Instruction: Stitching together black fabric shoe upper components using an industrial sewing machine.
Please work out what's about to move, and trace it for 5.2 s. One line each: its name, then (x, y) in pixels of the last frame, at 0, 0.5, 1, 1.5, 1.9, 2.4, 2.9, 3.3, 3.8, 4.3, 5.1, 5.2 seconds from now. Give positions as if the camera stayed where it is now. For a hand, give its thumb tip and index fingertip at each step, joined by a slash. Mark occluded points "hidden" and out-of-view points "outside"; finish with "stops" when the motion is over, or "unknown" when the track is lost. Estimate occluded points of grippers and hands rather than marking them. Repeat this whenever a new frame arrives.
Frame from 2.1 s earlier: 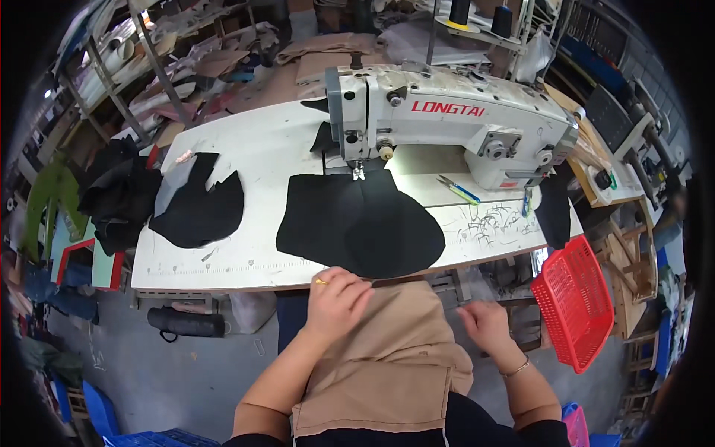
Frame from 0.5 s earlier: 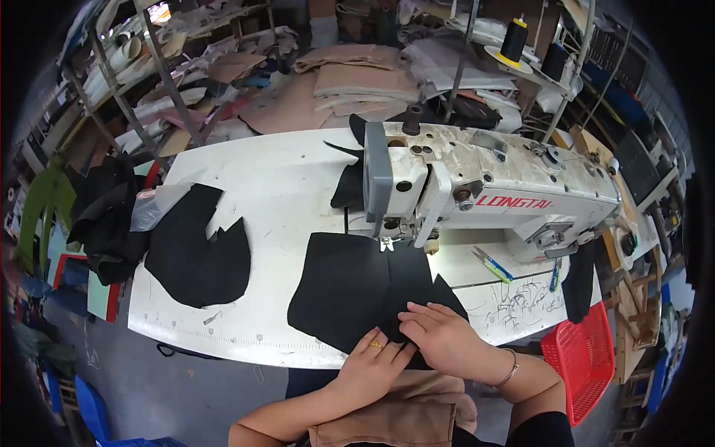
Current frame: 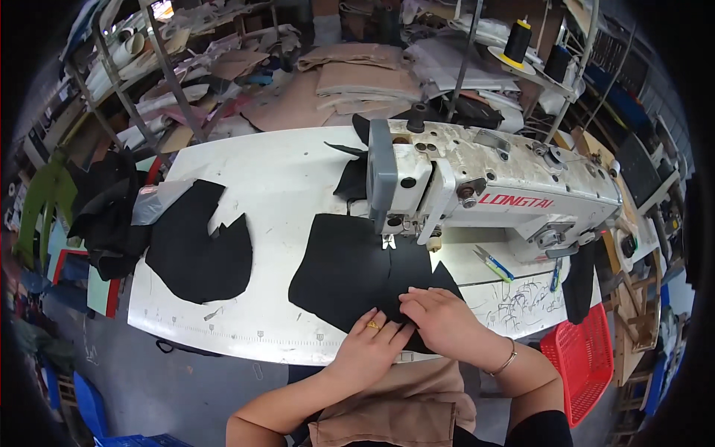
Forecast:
black fabric shoe upper: (374, 277) (369, 274) (369, 265) (369, 253) (368, 258) (371, 257) (365, 254) (366, 253) (367, 253) (367, 254) (359, 235) (358, 233)
left hand: (394, 345)/(409, 325) (383, 347)/(399, 328) (379, 325)/(393, 311) (384, 314)/(402, 300) (366, 319)/(374, 312) (366, 319)/(373, 313) (380, 320)/(395, 307) (374, 323)/(388, 311) (376, 324)/(393, 309) (372, 328)/(390, 312) (374, 306)/(383, 296) (375, 305)/(384, 295)
right hand: (420, 323)/(408, 310) (429, 322)/(410, 310) (422, 306)/(407, 295) (419, 290)/(411, 279) (429, 289)/(421, 282) (424, 230)/(426, 214) (412, 284)/(398, 273) (410, 293)/(399, 284) (416, 293)/(405, 282) (413, 294)/(405, 283) (416, 269)/(406, 261) (413, 275)/(402, 266)

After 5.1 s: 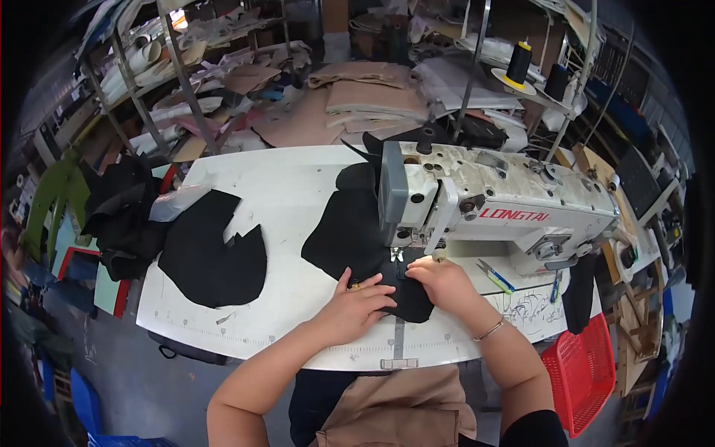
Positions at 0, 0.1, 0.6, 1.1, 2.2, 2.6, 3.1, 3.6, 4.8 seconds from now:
black fabric shoe upper: (369, 248) (368, 247) (366, 236) (362, 230) (382, 276) (382, 257) (385, 264) (380, 255) (402, 257)
left hand: (382, 316)/(391, 306) (383, 315)/(391, 305) (381, 299)/(390, 292) (366, 288)/(382, 285) (410, 200)/(411, 194) (379, 295)/(384, 266) (369, 290)/(382, 283) (369, 275)/(377, 268) (389, 265)/(393, 255)
right hand: (422, 281)/(413, 273) (419, 287)/(409, 279) (419, 278)/(414, 272) (431, 272)/(417, 257) (410, 299)/(400, 287) (404, 292)/(401, 279) (425, 295)/(415, 290) (429, 269)/(420, 261) (405, 388)/(404, 377)

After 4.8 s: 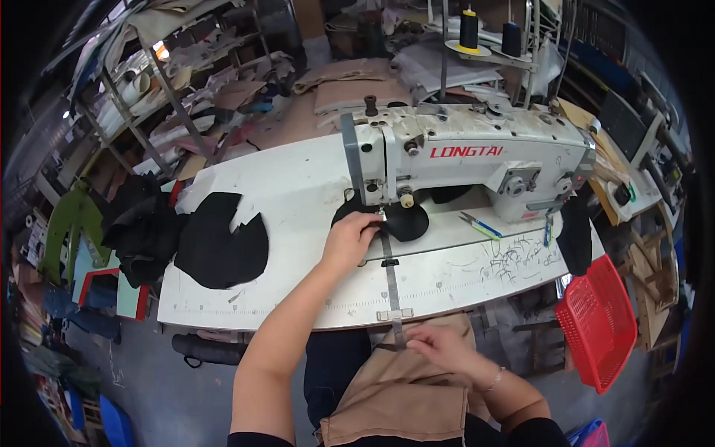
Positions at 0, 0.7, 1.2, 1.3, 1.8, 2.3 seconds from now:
black fabric shoe upper: (385, 219) (377, 224) (375, 226) (375, 228) (375, 226) (364, 216)
left hand: (375, 228)/(378, 219) (371, 261)/(377, 253) (375, 262)/(383, 252) (374, 261)/(383, 250) (367, 258)/(378, 249) (366, 253)/(377, 241)
right hand: (409, 345)/(407, 334) (405, 258)/(397, 251) (407, 255)/(397, 248) (405, 254)/(396, 248) (408, 255)/(398, 248) (408, 247)/(397, 240)

